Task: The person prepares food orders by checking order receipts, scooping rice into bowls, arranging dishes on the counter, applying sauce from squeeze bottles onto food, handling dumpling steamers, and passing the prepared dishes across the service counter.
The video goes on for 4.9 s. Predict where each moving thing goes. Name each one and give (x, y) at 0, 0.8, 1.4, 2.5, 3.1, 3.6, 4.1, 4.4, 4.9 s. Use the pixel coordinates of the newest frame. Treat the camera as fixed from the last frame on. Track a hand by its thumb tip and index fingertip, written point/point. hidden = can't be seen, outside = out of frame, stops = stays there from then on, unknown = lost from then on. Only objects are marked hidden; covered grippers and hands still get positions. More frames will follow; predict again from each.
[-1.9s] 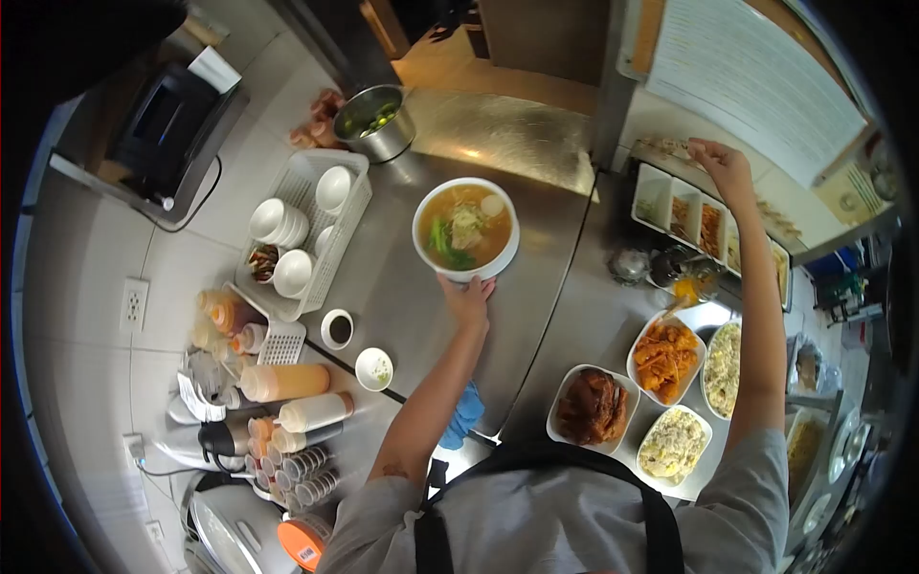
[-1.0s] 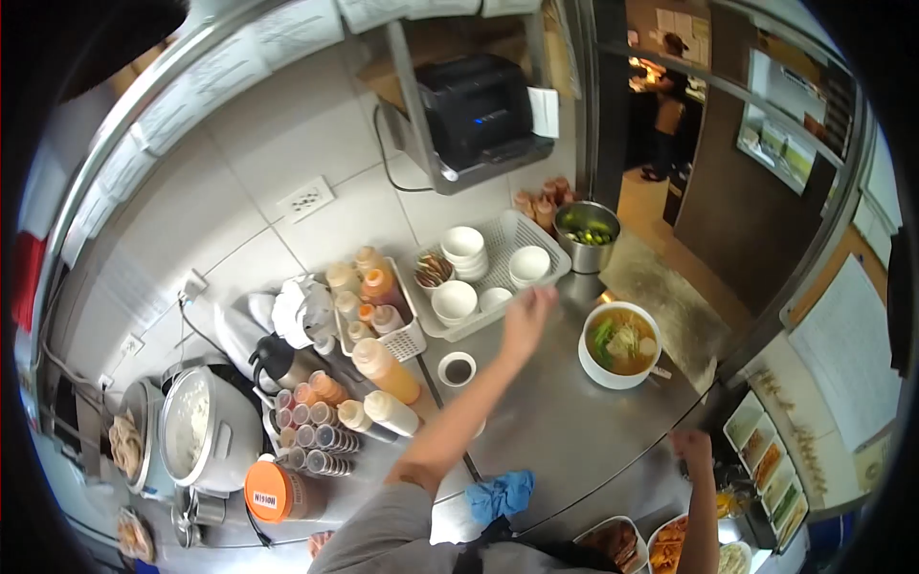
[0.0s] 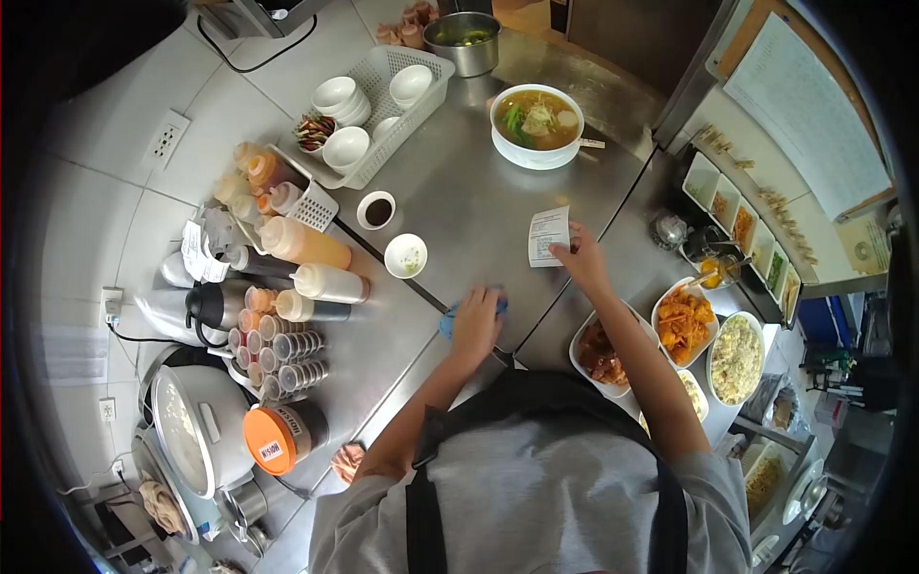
metal tongs: hidden hidden hidden (809, 302) (557, 136) (550, 138) (569, 144) (583, 135) (742, 237)
left hand: (502, 310)/(501, 301) (535, 283)/(539, 260) (538, 279)/(541, 258) (537, 282)/(542, 262) (535, 278)/(539, 258) (535, 279)/(538, 259) (535, 278)/(540, 257) (536, 279)/(541, 257) (541, 284)/(547, 264)
right hand: (553, 249)/(563, 225) (553, 248)/(556, 207) (626, 230)/(628, 207) (813, 311)/(813, 316) (573, 139)/(573, 132) (562, 145)/(562, 138) (585, 156)/(585, 141) (590, 155)/(592, 135) (741, 227)/(749, 216)

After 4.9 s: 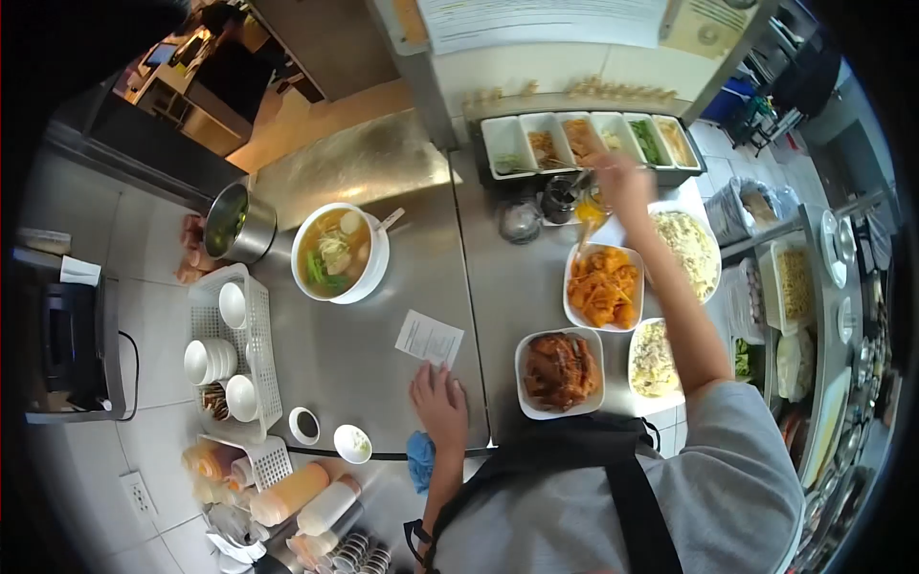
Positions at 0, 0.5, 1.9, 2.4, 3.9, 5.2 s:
metal tongs: (582, 181) (679, 141) hidden hidden hidden hidden
blue cloth: (421, 459) (421, 459) (421, 459) (421, 459) (432, 472) (428, 479)
left hand: (455, 385)/(444, 367) (452, 386)/(444, 369) (456, 393)/(447, 374) (455, 393)/(445, 374) (451, 481)/(439, 473) (451, 493)/(439, 486)
right hand: (572, 173)/(570, 152) (673, 150)/(679, 143) (449, 338)/(448, 332) (455, 323)/(455, 317) unknown

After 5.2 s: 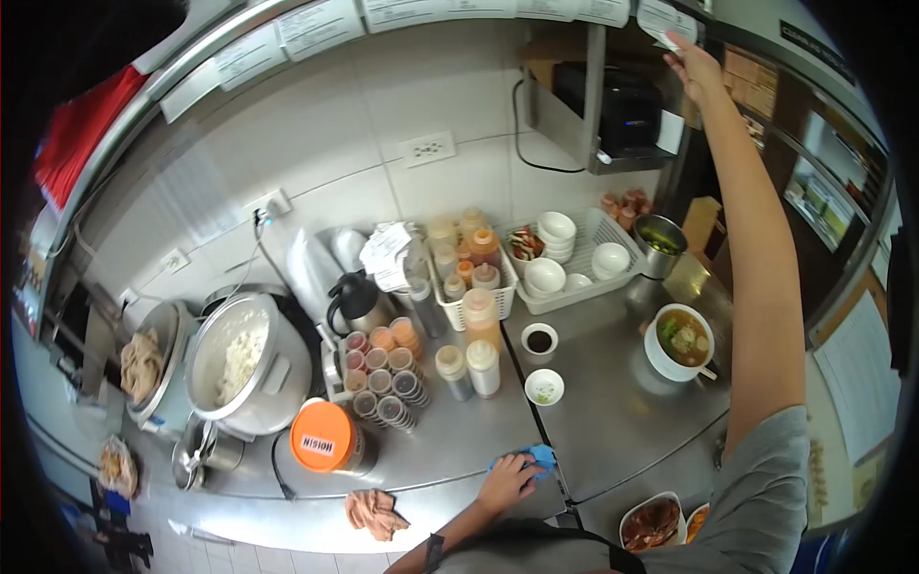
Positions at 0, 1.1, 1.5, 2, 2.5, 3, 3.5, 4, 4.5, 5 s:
paper order receipt: (666, 23) hidden hidden hidden (599, 1) hidden hidden hidden hidden hidden
blue cloth: (533, 461) (517, 478) stops
white rice paddle: hidden (198, 444) (198, 444) (190, 439) (170, 446) (480, 527) outside outside outside outside
left hand: (532, 483)/(542, 471) (454, 522)/(452, 504) (196, 454)/(184, 446) (190, 450)/(186, 442) (164, 451)/(158, 441) (410, 557)/(427, 551) outside outside outside outside
right hand: (674, 49)/(664, 31) (671, 14)/(666, 4) (456, 372)/(452, 358) (327, 490)/(323, 480) (348, 540)/(343, 529) outside/(455, 546) outside outside outside outside

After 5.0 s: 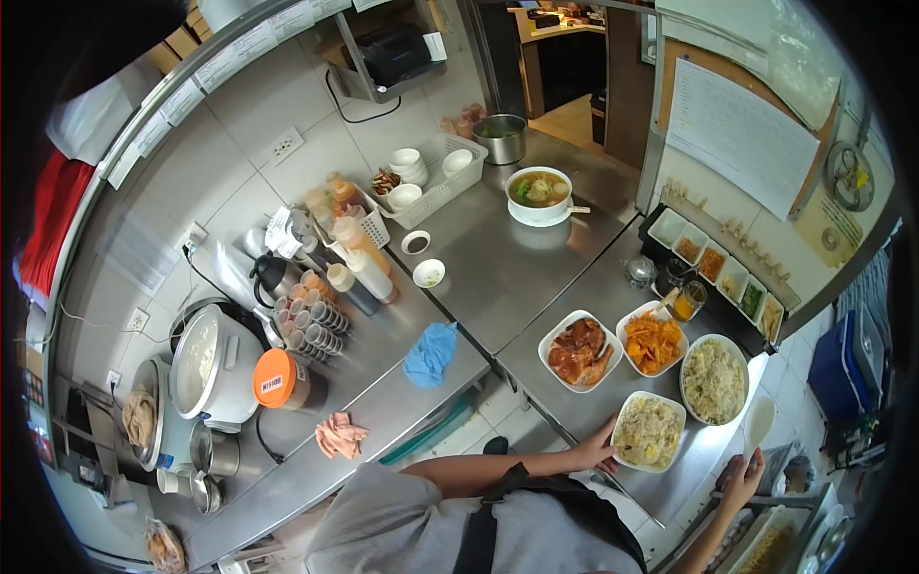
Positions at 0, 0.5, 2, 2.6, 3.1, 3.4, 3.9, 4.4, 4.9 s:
white rice paddle: (757, 428) (750, 428) (718, 421) (680, 440) (679, 427) (680, 443) (677, 458) (657, 466) (713, 383)
square white bowl of fried rice: (648, 432) (663, 437) (663, 435) (663, 435) (661, 439) (657, 445) (649, 450) stops
left hand: (616, 449)/(616, 413) (625, 446)/(628, 414) (601, 412)/(607, 404) (633, 408)/(637, 402) (652, 399)/(653, 398) (638, 419)/(643, 410) (621, 435)/(628, 422) (618, 435)/(626, 423) (609, 414)/(615, 400)
right hand: (746, 458)/(757, 449) (742, 459)/(751, 448) (720, 459)/(722, 443) (684, 490)/(688, 465) (709, 461)/(698, 442) (694, 486)/(694, 464) (666, 507)/(676, 485) (666, 518)/(669, 494) (734, 422)/(725, 401)

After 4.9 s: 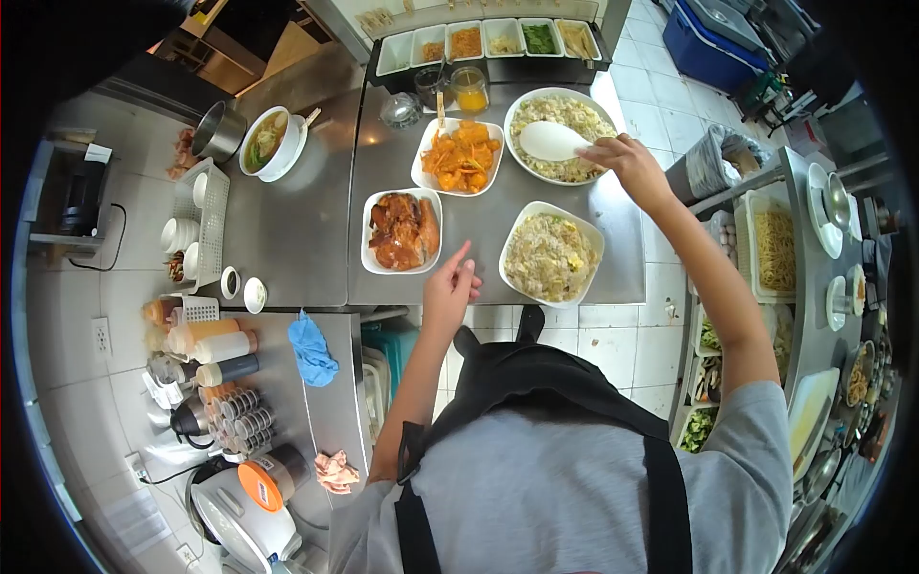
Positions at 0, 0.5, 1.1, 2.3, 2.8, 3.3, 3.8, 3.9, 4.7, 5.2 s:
white rice paddle: (556, 142) (565, 96) (574, 88) (563, 123) (576, 112) (584, 127) (567, 138) (571, 135) (465, 237) (268, 563)
large round bowl of fried rice: (560, 135) (560, 135) (560, 135) (546, 145) (545, 148) stops
square white bowl of orange food: (458, 156) (458, 156) (435, 151) (421, 150) stops
left hand: (471, 265)/(468, 245) (397, 165)/(397, 158) (397, 148)/(395, 141) (492, 146)/(493, 153) (504, 160)/(502, 173) (509, 173)/(514, 186) (505, 172)/(513, 180) (498, 179)/(499, 179) (428, 361)/(438, 350) (290, 553)/(290, 541)
right hand: (617, 161)/(585, 149) (618, 136)/(586, 114) (620, 129)/(598, 109) (597, 184)/(583, 148) (613, 145)/(599, 118) (622, 167)/(607, 138) (600, 184)/(591, 154) (605, 183)/(598, 155) (537, 290)/(510, 255) (312, 425)/(285, 411)

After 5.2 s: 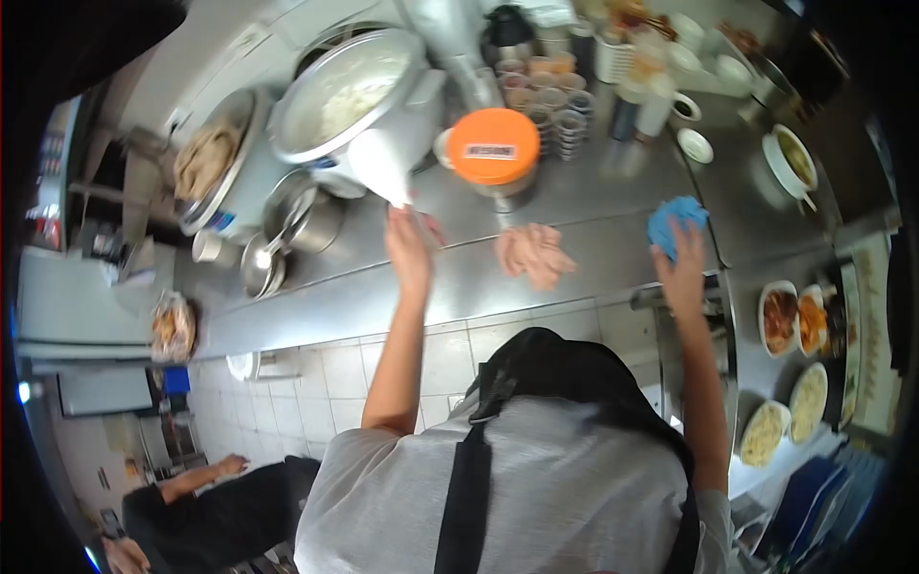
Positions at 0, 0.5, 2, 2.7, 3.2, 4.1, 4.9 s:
blue cloth: (675, 224) (679, 284) (758, 477) (710, 293) (694, 295) (724, 335) (663, 512)
white rice paddle: (382, 171) (277, 192) (317, 207) (317, 207) (317, 207) (317, 207) hidden
square white bowl of fried rice: (762, 433) (762, 433) (760, 392) (744, 375) (678, 301) (617, 220) (720, 277)
left hand: (406, 208)/(422, 203) (275, 201)/(266, 191) (743, 375)/(749, 363) (728, 334)/(736, 326) (644, 266)/(660, 256) (573, 222)/(569, 207) (787, 401)/(787, 392)
right hand: (656, 253)/(674, 221) (692, 294)/(700, 293) (769, 477)/(776, 474) (768, 326)/(757, 321) (717, 276)/(707, 280) (742, 357)/(746, 335) (730, 473)/(729, 474)

